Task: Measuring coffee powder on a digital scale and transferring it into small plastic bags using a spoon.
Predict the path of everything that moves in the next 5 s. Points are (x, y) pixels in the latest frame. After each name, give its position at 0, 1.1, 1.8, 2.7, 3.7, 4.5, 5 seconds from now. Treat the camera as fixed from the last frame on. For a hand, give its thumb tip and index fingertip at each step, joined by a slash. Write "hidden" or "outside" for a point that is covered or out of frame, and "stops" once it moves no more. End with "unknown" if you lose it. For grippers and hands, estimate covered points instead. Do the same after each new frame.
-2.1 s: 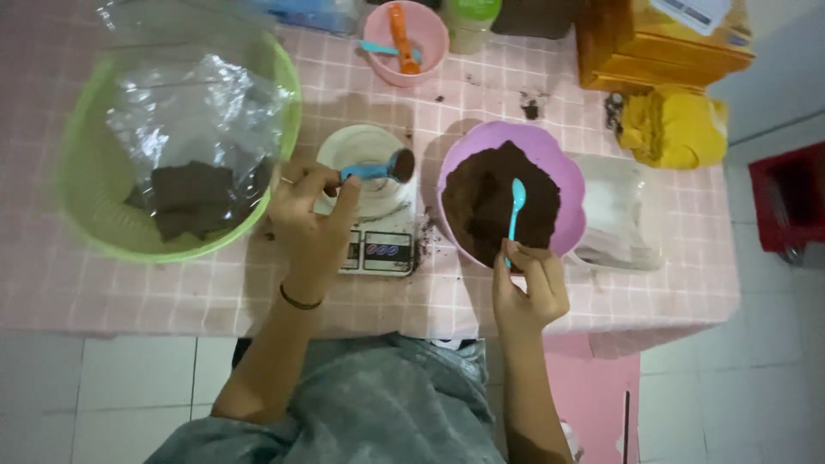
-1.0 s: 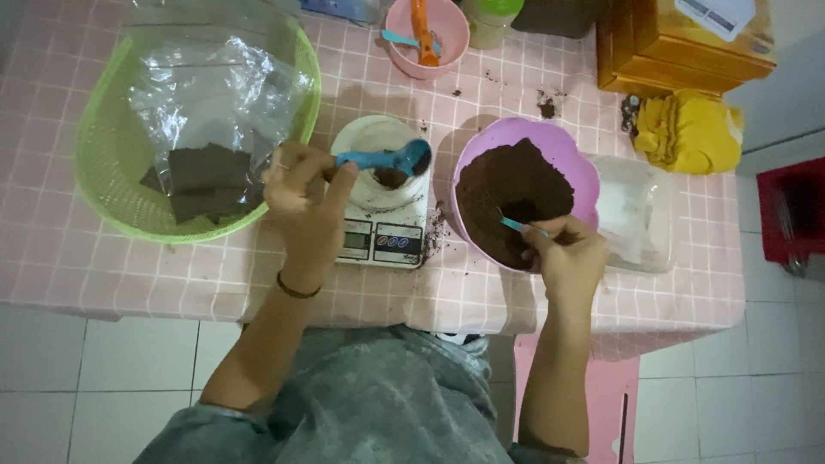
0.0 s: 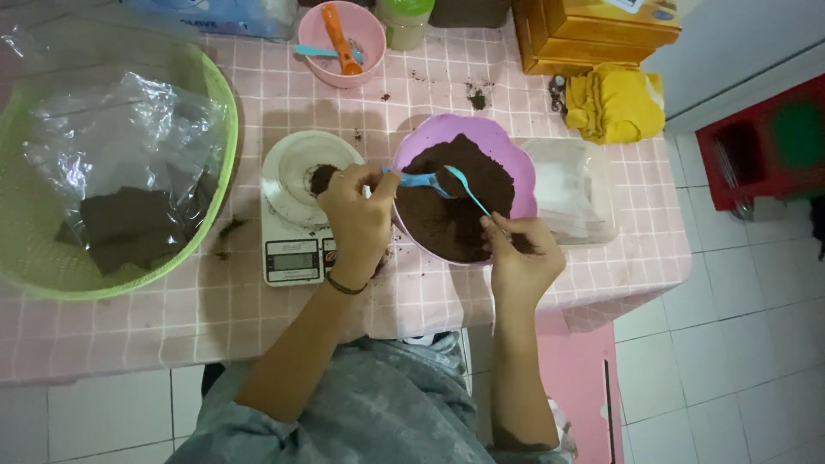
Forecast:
blue measuring scoop: (425, 180) (433, 203) (431, 186) (361, 174) (296, 180) (283, 172) (358, 190)
small turquoise plastic spoon: (473, 196) (489, 225) (467, 219) (473, 217) (466, 216) (488, 224) (463, 232)
left hand: (393, 174)/(391, 193) (422, 200)/(415, 207) (410, 181)/(402, 199) (329, 174)/(319, 197) (291, 178)/(291, 196) (278, 171)/(280, 198) (335, 184)/(325, 199)
right hand: (482, 218)/(497, 220) (492, 234)/(496, 235) (463, 245)/(460, 252) (473, 239)/(468, 246) (469, 232)/(467, 242) (491, 223)/(497, 227) (472, 240)/(480, 231)

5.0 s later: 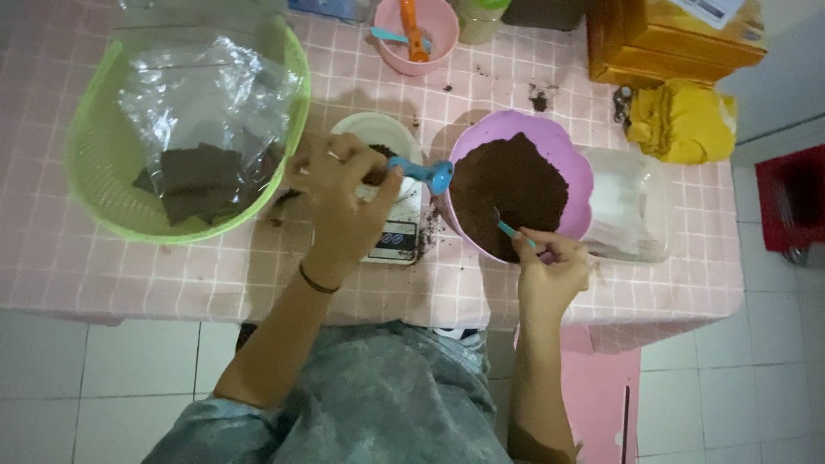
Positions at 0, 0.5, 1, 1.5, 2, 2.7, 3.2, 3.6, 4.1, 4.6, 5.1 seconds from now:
blue measuring scoop: (419, 173) (461, 184) (489, 207) (487, 189) (484, 181) (374, 144) (375, 150) (347, 125) (346, 137) (363, 135) (362, 159)
small turquoise plastic spoon: (509, 231) (514, 222) (518, 231) (537, 217) (515, 218) (540, 214) (543, 217) (536, 217) (522, 217) stops
left hand: (397, 164)/(386, 177) (457, 185)/(453, 189) (488, 206)/(480, 213) (475, 181)/(467, 189) (466, 172)/(455, 189) (342, 137)/(336, 164) (360, 160)/(358, 178) (315, 128)/(307, 142) (337, 136)/(328, 152) (339, 137)/(339, 148) (338, 151)/(344, 165)
right hand: (517, 239)/(527, 232) (522, 235)/(536, 227) (503, 248)/(511, 247) (525, 233)/(524, 239) (505, 236)/(505, 241) (534, 231)/(534, 236) (541, 233)/(538, 238) (542, 232)/(543, 234) (532, 230)/(538, 228) (538, 231)/(543, 230) (539, 228)/(543, 229)

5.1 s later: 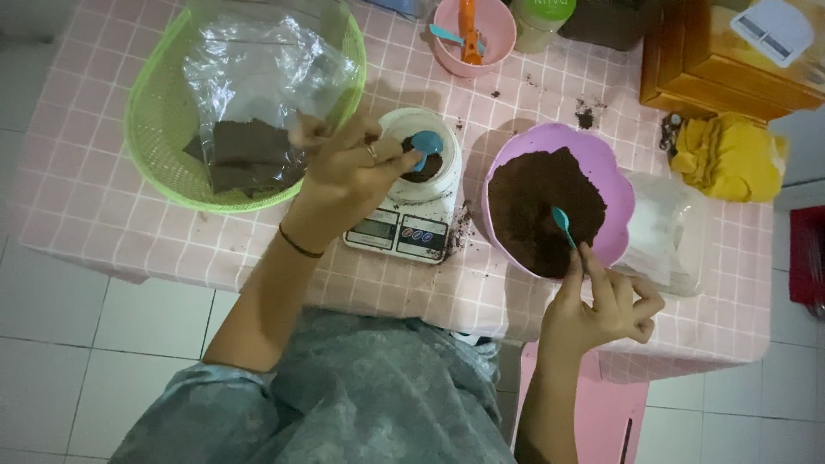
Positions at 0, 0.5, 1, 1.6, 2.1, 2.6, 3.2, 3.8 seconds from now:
blue measuring scoop: (420, 152) (427, 134) (439, 150) (533, 200) (531, 188) (529, 184) (526, 175) (452, 138)
small turquoise plastic spoon: (569, 236) (546, 247) (552, 244) (598, 241) (588, 226) (573, 234) (576, 232) (558, 208)
left hand: (398, 142)/(401, 156) (402, 135)/(396, 141) (422, 149)/(409, 164) (513, 189)/(506, 194) (519, 183)/(510, 184) (515, 176)/(505, 178) (509, 169)/(501, 175) (427, 134)/(421, 145)
right hand: (579, 246)/(583, 247) (558, 247)/(562, 246) (566, 251)/(583, 241) (610, 252)/(631, 247) (594, 251)/(602, 250) (598, 251)/(581, 256) (598, 251)/(580, 254) (571, 234)/(569, 237)

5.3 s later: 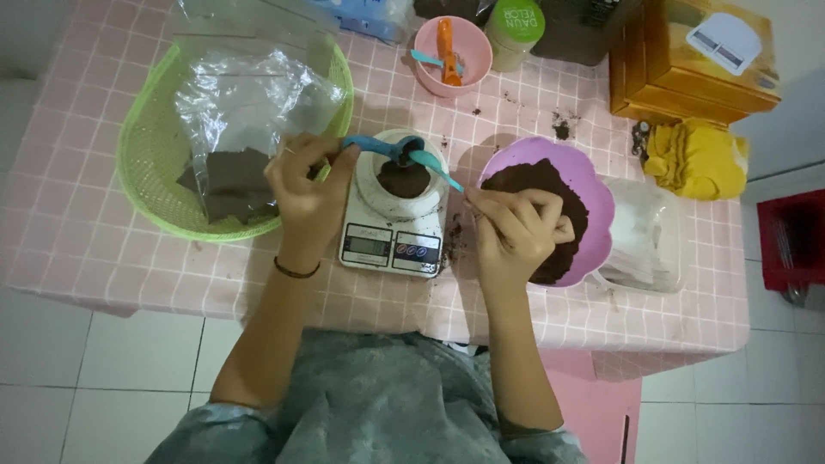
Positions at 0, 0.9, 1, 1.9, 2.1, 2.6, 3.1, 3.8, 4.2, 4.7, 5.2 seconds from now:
small turquoise plastic spoon: (443, 175) (440, 168) (443, 172) (440, 175) (438, 182) (433, 181) (446, 183) (509, 210) (512, 221) (534, 219) (549, 208)
left hand: (359, 145)/(353, 155) (351, 143)/(343, 155) (350, 146)/(344, 153) (349, 149)/(347, 160) (347, 146)/(347, 157) (355, 161)/(352, 159) (350, 161)/(347, 158) (352, 165)/(343, 161) (352, 163)/(347, 162) (351, 161)/(346, 157) (345, 159)/(342, 161)
right hand: (479, 197)/(467, 200) (477, 192)/(463, 195) (475, 192)/(463, 195) (464, 201)/(451, 208) (464, 203)/(450, 213) (457, 203)/(448, 208) (464, 205)/(459, 204) (511, 212)/(511, 207) (523, 221)/(521, 222) (552, 220)/(555, 215) (573, 211)/(578, 203)

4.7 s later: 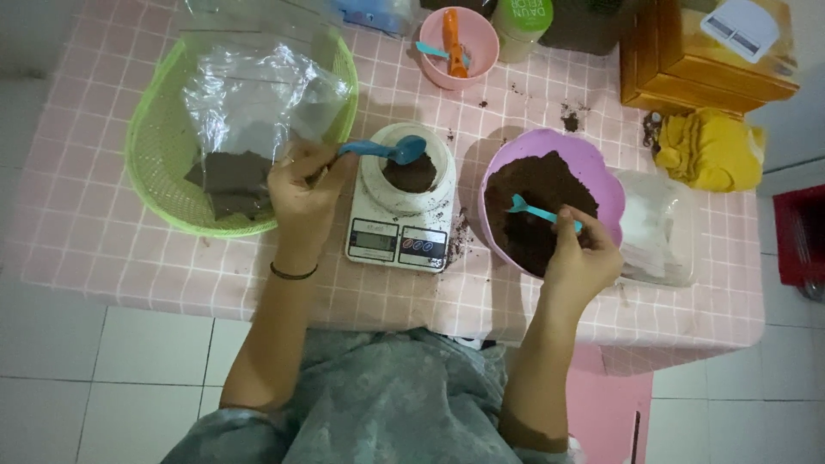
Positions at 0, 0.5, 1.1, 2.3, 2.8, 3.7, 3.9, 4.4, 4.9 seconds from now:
small turquoise plastic spoon: (541, 213) (557, 201) (470, 173) (466, 178) (547, 203) (441, 177) (440, 176) (424, 183) (444, 172)
left hand: (356, 156)/(350, 152) (349, 154)/(347, 156) (342, 148)/(335, 157) (334, 147)/(334, 160) (335, 145)/(330, 160) (361, 151)/(352, 160) (375, 154)/(367, 167) (371, 157)/(369, 169) (367, 142)/(365, 152)
right hand: (560, 213)/(563, 208) (581, 204)/(586, 196) (486, 177)/(494, 169) (484, 179)/(489, 174) (571, 209)/(577, 203) (442, 186)/(450, 193) (445, 187)/(448, 196) (432, 193)/(434, 198) (463, 186)/(472, 189)

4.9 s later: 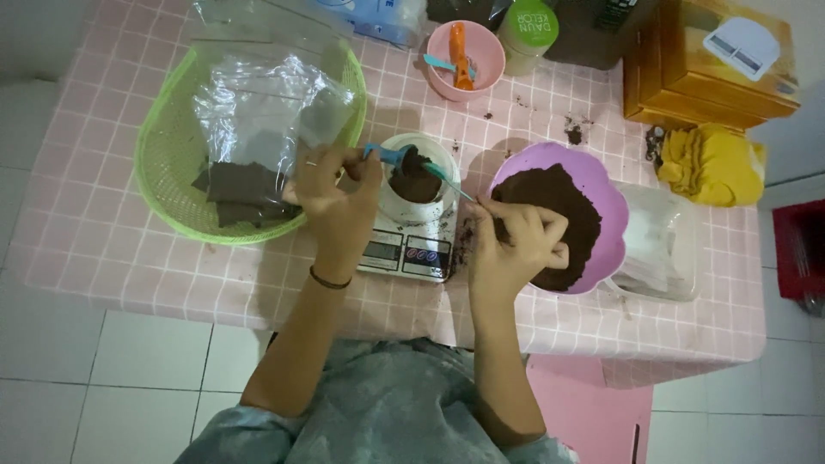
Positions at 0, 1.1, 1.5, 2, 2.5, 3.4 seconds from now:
blue measuring scoop: (389, 156) (387, 156) (395, 160) (391, 157) (385, 156) (477, 181)
small turquoise plastic spoon: (450, 183) (444, 186) (448, 180) (446, 185) (461, 180) (562, 212)
left hand: (374, 152)/(372, 162) (370, 151)/(370, 159) (380, 158)/(378, 167) (371, 156)/(367, 163) (365, 154)/(364, 160) (458, 175)/(448, 187)
right hand: (469, 197)/(478, 200) (457, 202)/(469, 207) (461, 193)/(469, 196) (454, 199)/(468, 203) (471, 192)/(484, 190) (575, 225)/(591, 228)

